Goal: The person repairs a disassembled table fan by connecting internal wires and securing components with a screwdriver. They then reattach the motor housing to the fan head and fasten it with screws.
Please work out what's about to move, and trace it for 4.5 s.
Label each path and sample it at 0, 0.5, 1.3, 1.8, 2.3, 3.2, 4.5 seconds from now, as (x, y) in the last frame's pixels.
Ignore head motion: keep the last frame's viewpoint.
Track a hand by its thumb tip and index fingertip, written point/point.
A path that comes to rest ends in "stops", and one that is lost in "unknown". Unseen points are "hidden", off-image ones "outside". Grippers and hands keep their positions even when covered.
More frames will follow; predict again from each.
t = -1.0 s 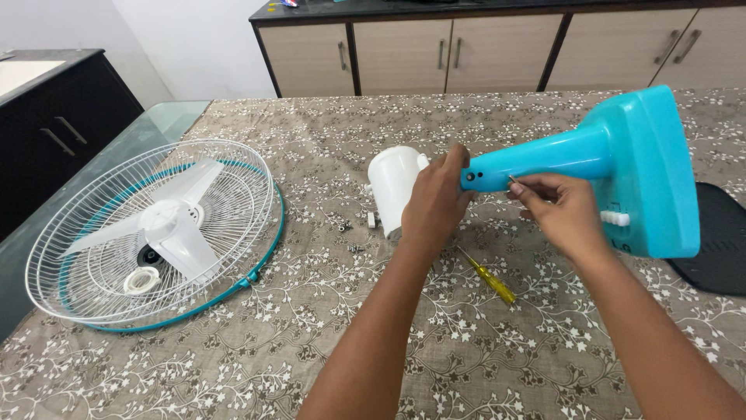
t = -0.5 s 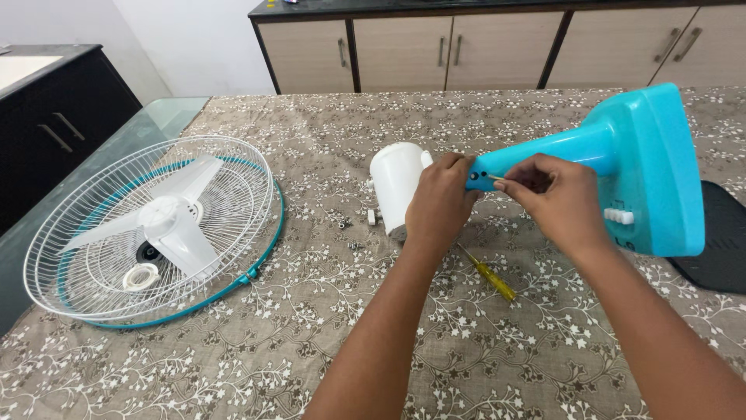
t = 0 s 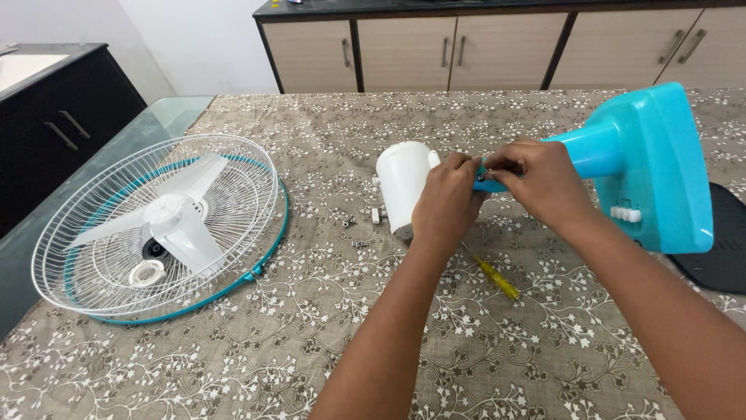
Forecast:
teal fan stand with white motor head: (575, 153) (567, 156) (554, 154) (549, 153) stops
small metal screw: (483, 175) (495, 187) (512, 206) (517, 207) (511, 210) (497, 220) (483, 223)
left hand: (480, 194)/(481, 162) (480, 190)/(478, 169) (483, 190)/(477, 161) (483, 186)/(474, 158) (481, 187)/(477, 166) (338, 231)/(348, 216) (401, 220)/(390, 196)
right hand: (491, 175)/(488, 162) (487, 188)/(483, 176) (502, 211)/(507, 206) (513, 212)/(513, 210) (507, 211)/(507, 209) (492, 224)/(492, 220) (477, 234)/(481, 222)

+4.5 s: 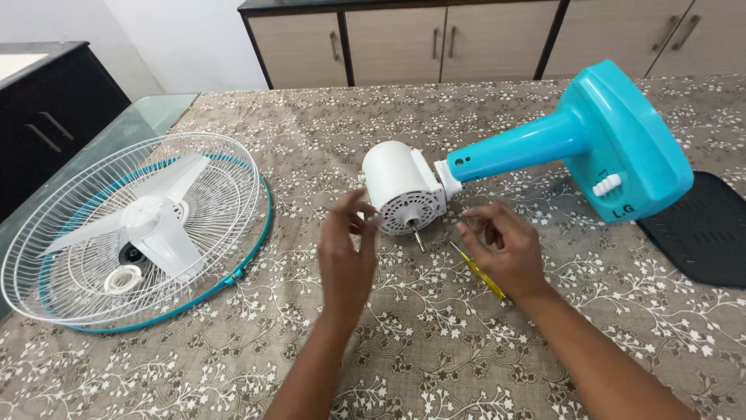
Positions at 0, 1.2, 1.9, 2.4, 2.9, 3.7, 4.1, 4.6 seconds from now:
teal fan stand with white motor head: (527, 145) (527, 145) (526, 143) (530, 140) (521, 149) (546, 178) stops
left hand: (380, 216)/(366, 192) (428, 261)/(427, 238) (419, 241)/(420, 233) (413, 241)/(421, 226) (405, 232)/(412, 220) (419, 159)/(416, 155) (439, 144)/(431, 136) (462, 213)/(472, 177)
right hand: (459, 228)/(463, 216) (490, 205)/(483, 192) (507, 203)/(494, 191) (518, 177)/(509, 179) (476, 171)/(482, 163) (496, 162)/(504, 189) (494, 165)/(500, 188) (510, 164)/(513, 194)

